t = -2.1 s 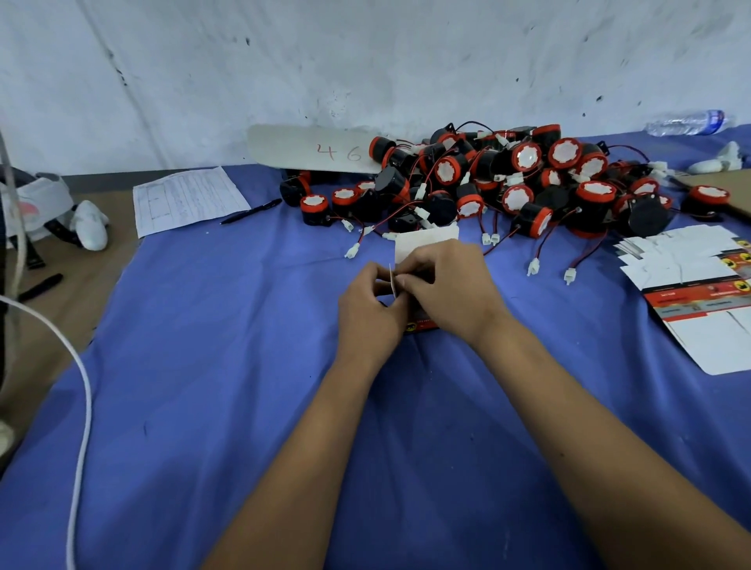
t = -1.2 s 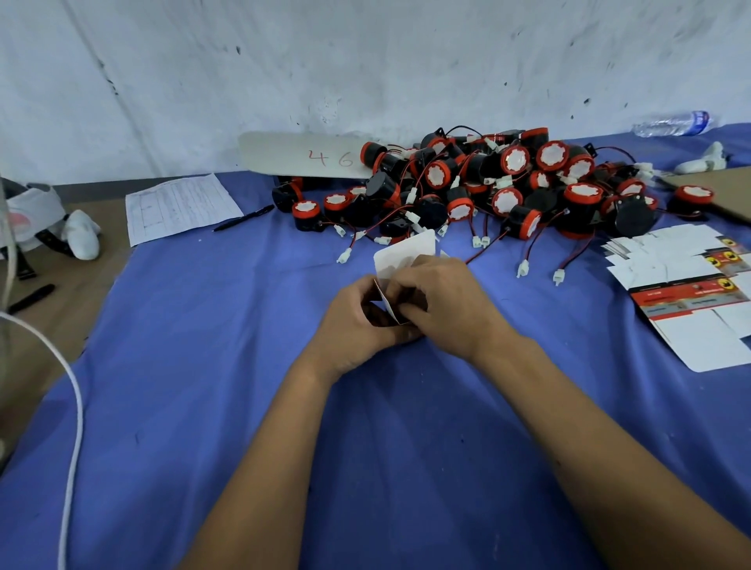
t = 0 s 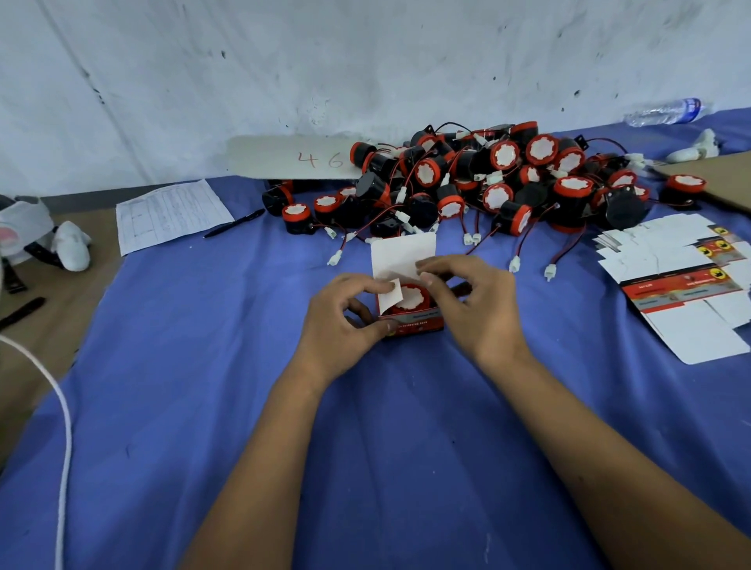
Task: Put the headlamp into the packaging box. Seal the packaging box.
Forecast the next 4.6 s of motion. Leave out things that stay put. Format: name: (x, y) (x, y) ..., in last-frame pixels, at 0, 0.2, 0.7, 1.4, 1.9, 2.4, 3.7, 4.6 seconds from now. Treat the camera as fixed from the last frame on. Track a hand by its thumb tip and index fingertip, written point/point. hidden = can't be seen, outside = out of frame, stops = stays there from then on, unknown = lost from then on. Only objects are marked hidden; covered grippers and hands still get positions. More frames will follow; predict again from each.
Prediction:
left hand: (392, 325)/(392, 290) (395, 319)/(393, 293) (398, 310)/(390, 284) (390, 309)/(388, 288) (393, 318)/(388, 292) (398, 337)/(386, 281) (382, 307)/(386, 292) (386, 326)/(382, 300)
right hand: (431, 271)/(424, 266) (430, 287)/(424, 267) (440, 303)/(416, 289) (404, 309)/(396, 280) (406, 309)/(398, 288) (409, 293)/(397, 281) (405, 301)/(398, 285) (415, 307)/(399, 291)

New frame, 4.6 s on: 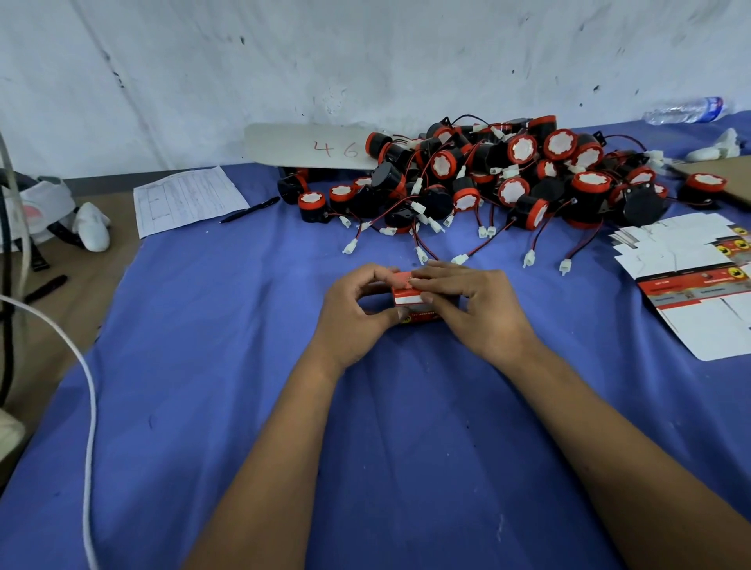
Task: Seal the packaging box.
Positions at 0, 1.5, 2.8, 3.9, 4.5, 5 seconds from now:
red and white packaging box: (412, 299) (409, 292) (429, 291) (430, 297) (430, 288) (448, 301)
left hand: (402, 313)/(398, 288) (411, 311)/(388, 262) (445, 323)/(424, 243) (430, 277)/(436, 269) (435, 273)/(426, 254) (482, 342)/(448, 264)
right hand: (431, 295)/(416, 279) (420, 283)/(415, 279) (443, 268)/(441, 265) (446, 264)/(435, 264) (451, 260)/(451, 257) (452, 262)/(454, 269)

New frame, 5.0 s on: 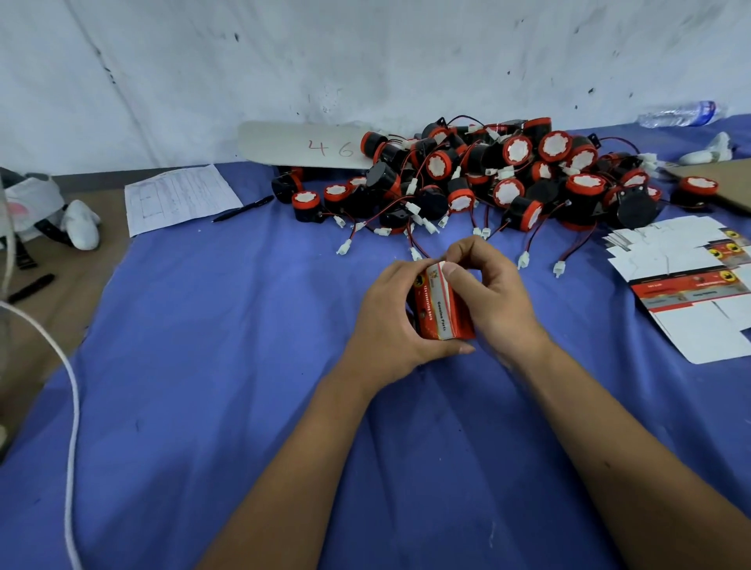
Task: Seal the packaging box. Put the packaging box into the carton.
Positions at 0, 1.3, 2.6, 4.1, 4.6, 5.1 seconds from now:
red and white packaging box: (441, 303) (427, 293) (416, 298) hidden hidden hidden
red and white packaging box: (690, 291) (690, 291) (690, 291) (690, 291) (701, 281) (675, 282)
left hand: (475, 344)/(442, 266) (407, 317)/(418, 265) (418, 284)/(410, 278) unknown
right hand: (445, 264)/(448, 271) (444, 270)/(452, 260) (433, 284)/(427, 267) unknown

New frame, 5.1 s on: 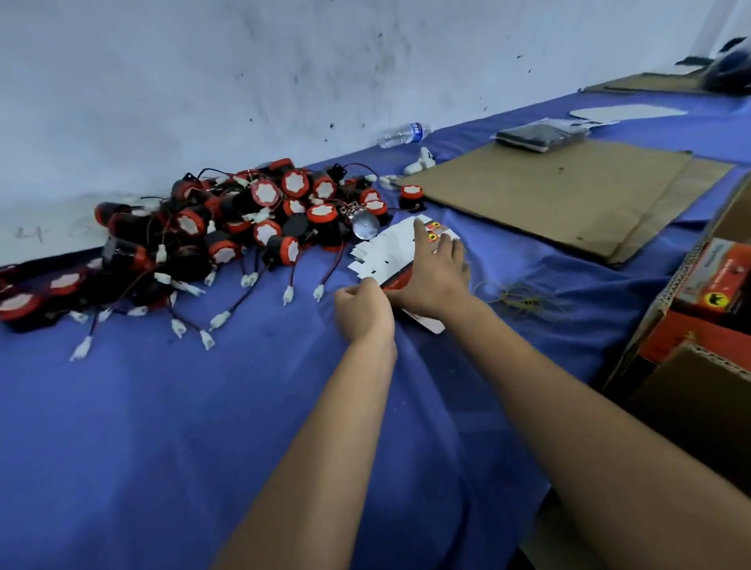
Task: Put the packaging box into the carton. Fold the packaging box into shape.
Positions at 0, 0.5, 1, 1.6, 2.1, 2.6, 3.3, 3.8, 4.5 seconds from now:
red and white packaging box: (399, 277) (388, 255) (145, 340) (161, 346) (160, 356) (129, 382) (126, 369) (142, 364) (107, 368)
left hand: (371, 287)/(376, 291) (349, 265)/(353, 275) (129, 358)/(102, 329) (113, 376)/(86, 325) (118, 363)/(106, 318) (82, 395)/(84, 357) (68, 379)/(68, 348) (64, 369)/(90, 345) (18, 379)/(42, 349)
right hand: (367, 289)/(421, 225) (353, 272)/(419, 195) (123, 341)/(129, 330) (135, 352)/(128, 328) (125, 344)/(114, 345) (119, 363)/(100, 342) (123, 370)/(80, 344) (138, 348)/(101, 340) (115, 352)/(111, 339)

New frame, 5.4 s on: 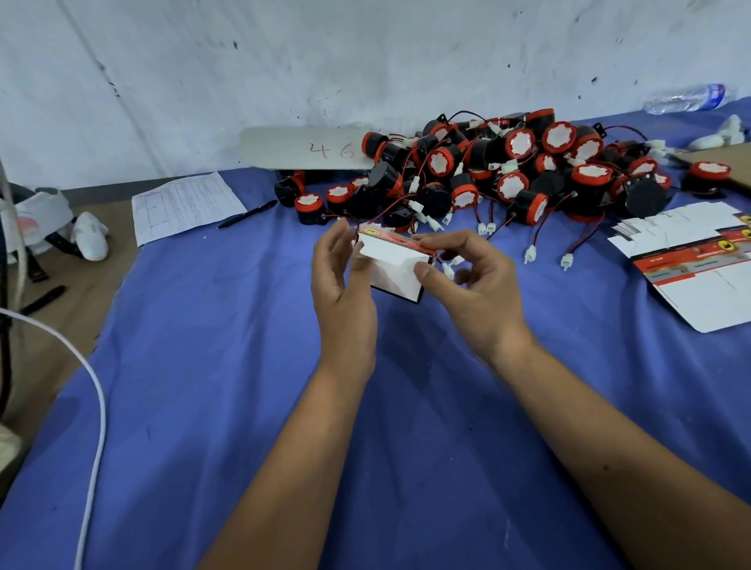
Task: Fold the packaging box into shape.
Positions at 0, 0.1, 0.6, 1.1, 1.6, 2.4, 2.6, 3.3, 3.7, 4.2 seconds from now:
red and white packaging box: (393, 261) (392, 259) (398, 271) (406, 267) (408, 263) (399, 260) (404, 255) (404, 257) (505, 209) outside
red and white packaging box: (689, 261) (689, 261) (689, 261) (689, 261) (689, 261) (689, 261) (689, 261) (689, 261) (689, 261) (712, 262)
left hand: (363, 258)/(351, 231) (363, 251)/(365, 242) (385, 251)/(360, 224) (391, 266)/(365, 224) (385, 267)/(377, 232) (379, 255)/(398, 262) (397, 258)/(377, 268) (366, 268)/(381, 285) (445, 250)/(464, 266) (680, 266)/(639, 254)
right hand: (422, 266)/(423, 245) (421, 265)/(425, 249) (405, 278)/(418, 258) (417, 262)/(423, 259) (420, 255)/(425, 261) (418, 269)/(414, 250) (418, 278)/(422, 242) (424, 261)/(425, 245) (513, 228)/(522, 204) outside

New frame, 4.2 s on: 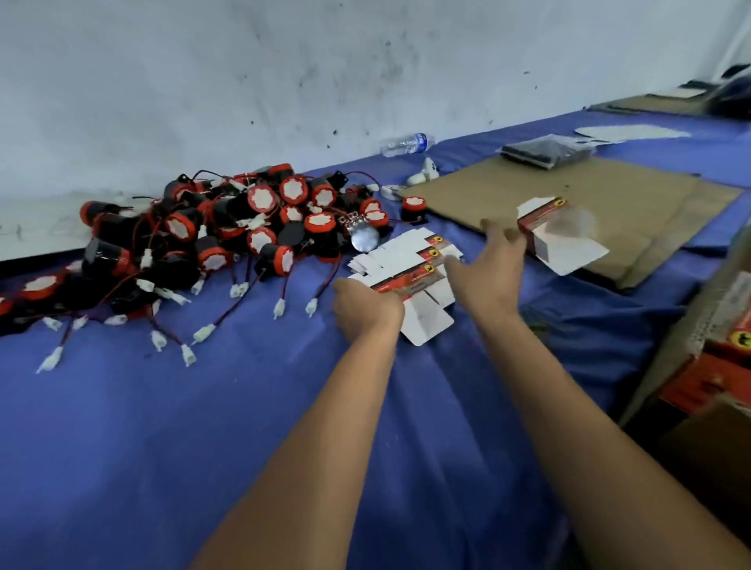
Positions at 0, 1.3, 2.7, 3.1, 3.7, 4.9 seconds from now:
red and white packaging box: (406, 286) (15, 412) (18, 501) outside (16, 436) (9, 429)
left hand: (389, 293)/(364, 288) (87, 457)/(62, 380) (46, 439)/outside outside outside/(19, 379) (9, 409)/outside
right hand: (450, 256)/(482, 225) outside/(90, 334) (3, 403)/outside outside (19, 438)/(54, 395) (45, 411)/(46, 373)

